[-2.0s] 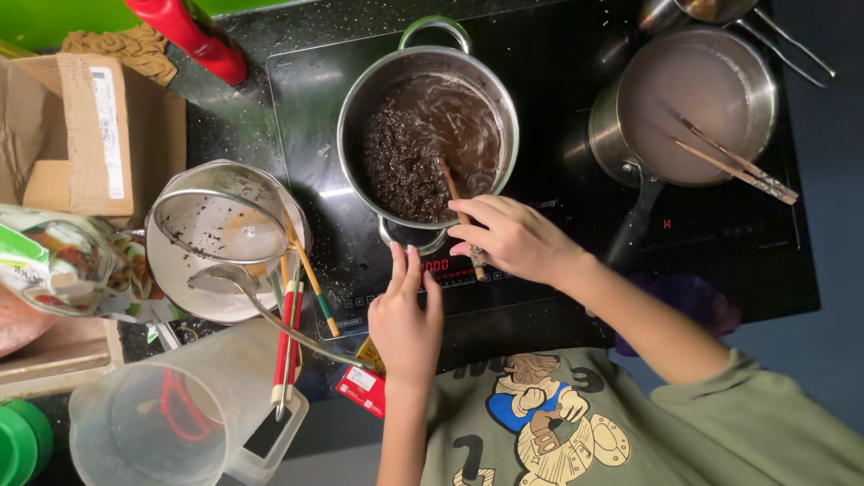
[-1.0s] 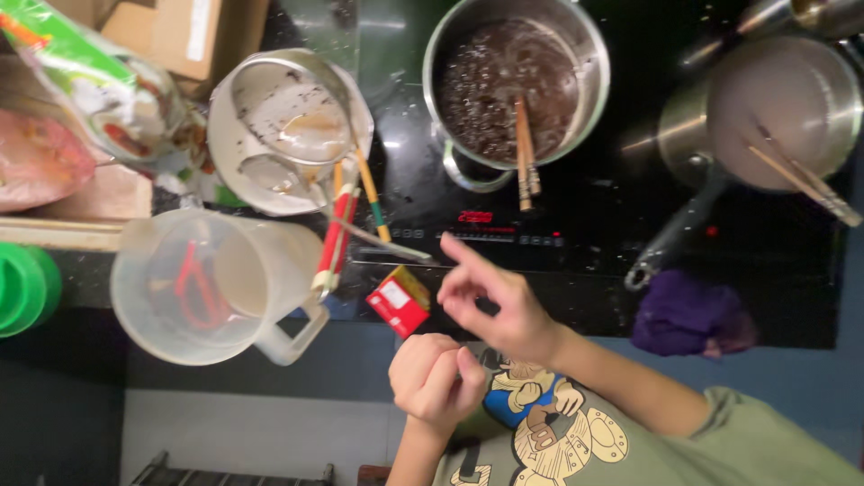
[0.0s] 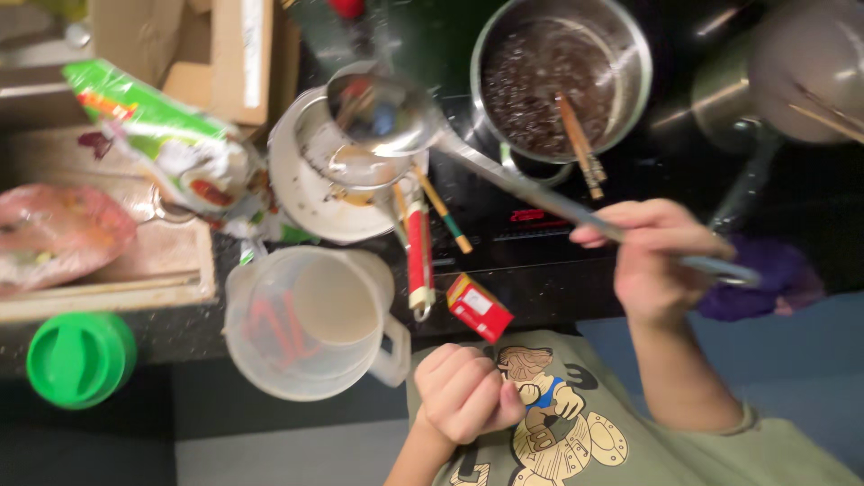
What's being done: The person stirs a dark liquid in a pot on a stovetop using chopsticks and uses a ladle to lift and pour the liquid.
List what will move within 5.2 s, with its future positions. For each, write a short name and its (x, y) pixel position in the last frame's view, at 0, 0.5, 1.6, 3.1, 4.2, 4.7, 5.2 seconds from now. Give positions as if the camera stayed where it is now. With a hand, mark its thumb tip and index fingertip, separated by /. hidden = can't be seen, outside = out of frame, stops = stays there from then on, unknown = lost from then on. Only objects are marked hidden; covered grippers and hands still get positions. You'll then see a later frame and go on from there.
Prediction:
long steel ladle: (529, 192) (635, 131) (631, 134) (587, 160) (639, 151) stops
left hand: (507, 371)/(493, 379) (564, 300)/(553, 322) (544, 247)/(541, 263) stops
right hand: (652, 242)/(646, 234) (715, 170)/(715, 163) (699, 163)/(699, 157) (647, 214)/(627, 226) (698, 197)/(689, 194) (711, 203)/(707, 205) (712, 208)/(704, 220)

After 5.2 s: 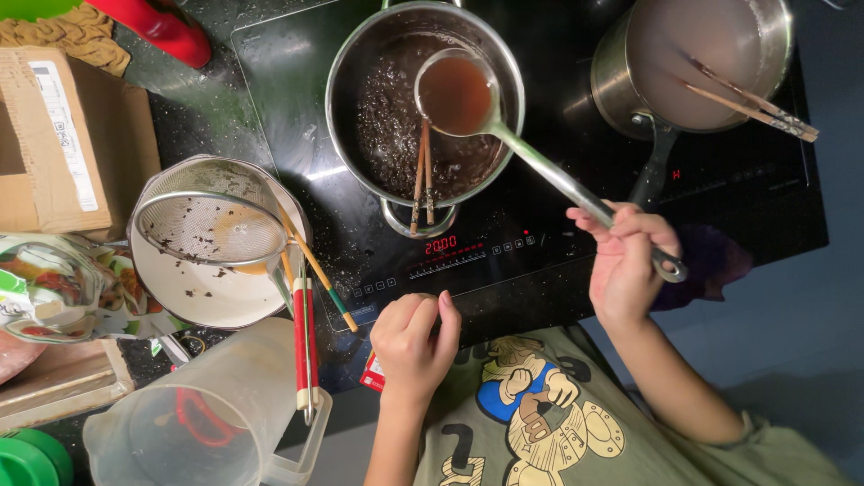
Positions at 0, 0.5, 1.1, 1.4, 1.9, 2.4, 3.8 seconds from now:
pair of brown wooden chopsticks: (424, 175) (424, 175) (424, 175) (424, 175) (424, 175) (424, 175) (415, 159)
long steel ladle: (543, 165) (486, 199) (487, 209) (486, 188) (313, 316) (276, 339) (271, 326)
left hand: (445, 293)/(441, 314) (444, 293)/(440, 316) (445, 297)/(441, 320) (433, 312)/(431, 335) (439, 357)/(429, 381) (435, 363)/(421, 389) (508, 322)/(501, 351)
right hand: (625, 216)/(617, 233) (544, 265)/(527, 279) (554, 264)/(535, 281) (597, 227)/(589, 248) (401, 305)/(398, 327) (349, 344)/(320, 329) (422, 204)/(399, 201)

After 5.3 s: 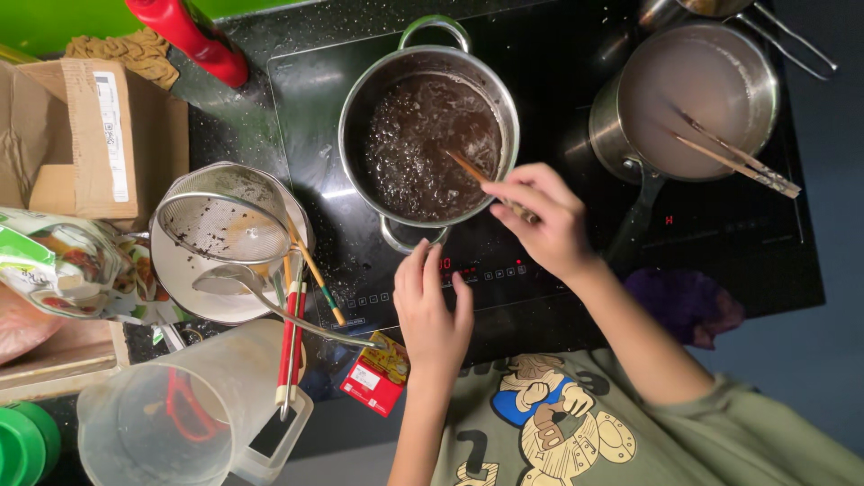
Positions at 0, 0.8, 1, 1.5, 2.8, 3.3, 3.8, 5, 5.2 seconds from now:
pair of brown wooden chopsticks: (491, 186) (493, 205) (499, 197) (454, 132) (501, 194) (478, 131) (517, 174) (495, 188) (523, 149)
left hand: (456, 276)/(435, 245) (456, 279)/(417, 241) stops
right hand: (492, 210)/(491, 186) (504, 206)/(498, 207) (500, 186)/(497, 191) (452, 143)/(447, 133) (492, 180)/(495, 199) (473, 134)/(468, 134) (512, 150)/(516, 175) (496, 159)/(493, 187) (524, 118)/(514, 146)

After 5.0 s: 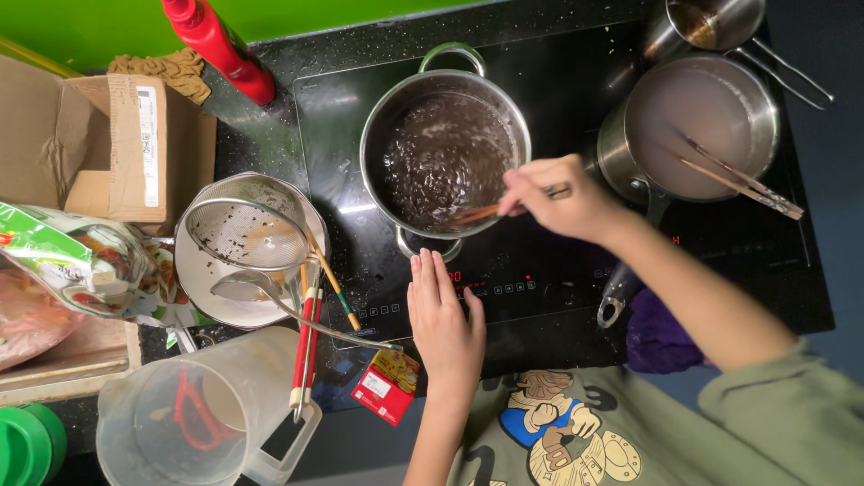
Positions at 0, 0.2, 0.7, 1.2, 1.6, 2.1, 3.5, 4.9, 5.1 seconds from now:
pair of brown wooden chopsticks: (510, 207) (537, 170) (459, 197) (525, 154) (470, 204) (510, 156) (527, 157) (477, 206) (528, 204)
right hand: (510, 179)/(507, 206) (537, 141)/(527, 167) (460, 195)/(453, 205) (523, 134)/(515, 150) (470, 197)/(466, 210) (510, 149)/(503, 156) (526, 139)/(516, 155) (475, 201)/(470, 214) (526, 183)/(526, 208)

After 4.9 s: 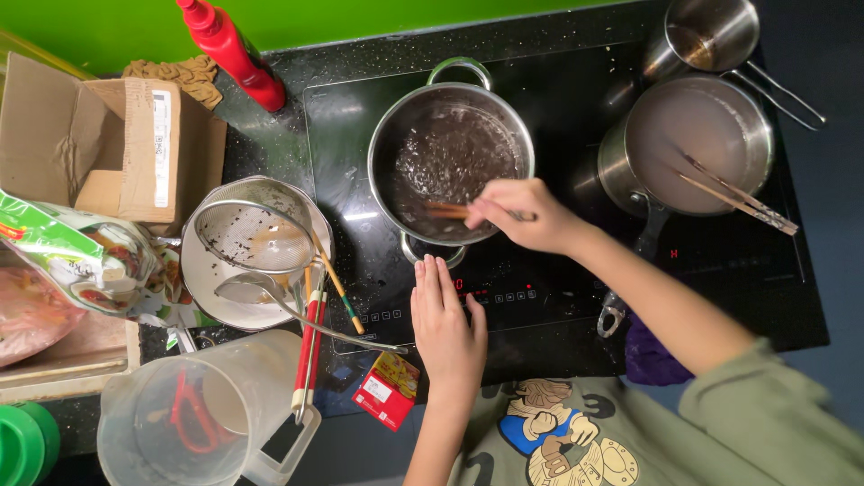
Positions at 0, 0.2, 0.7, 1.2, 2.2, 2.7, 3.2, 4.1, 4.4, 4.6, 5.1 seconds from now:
pair of brown wooden chopsticks: (479, 212) (529, 210) (470, 156) (541, 198) (503, 178) (502, 193) (523, 187) (540, 199) (490, 215) (465, 199) (540, 158)
right hand: (478, 207)/(472, 219) (528, 190)/(527, 215) (466, 151)/(459, 162) (533, 175)/(533, 201) (503, 175)/(497, 182) (502, 201)/(492, 199) (516, 161)/(512, 183) (529, 189)/(533, 208) (489, 200)/(483, 218) (467, 186)/(458, 201) (557, 132)/(539, 154)

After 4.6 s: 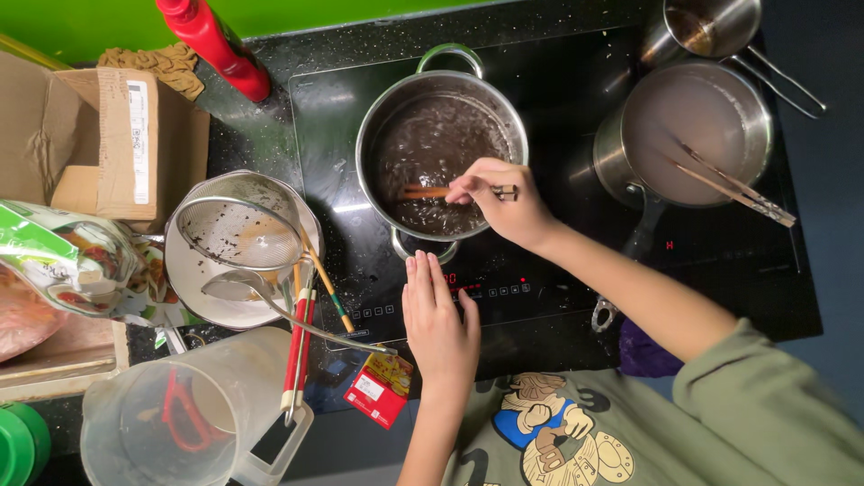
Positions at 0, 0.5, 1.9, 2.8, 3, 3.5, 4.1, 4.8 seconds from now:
pair of brown wooden chopsticks: (459, 193) (537, 151) (497, 137) (567, 165) (552, 161) (470, 184) (494, 196) (550, 163)
right hand: (462, 180)/(452, 195) (555, 123)/(536, 147) (495, 113)/(489, 138) (582, 140)/(565, 163) (562, 134)/(545, 156) (472, 174)/(475, 188) (535, 164)/(504, 203) (575, 139)/(548, 159)

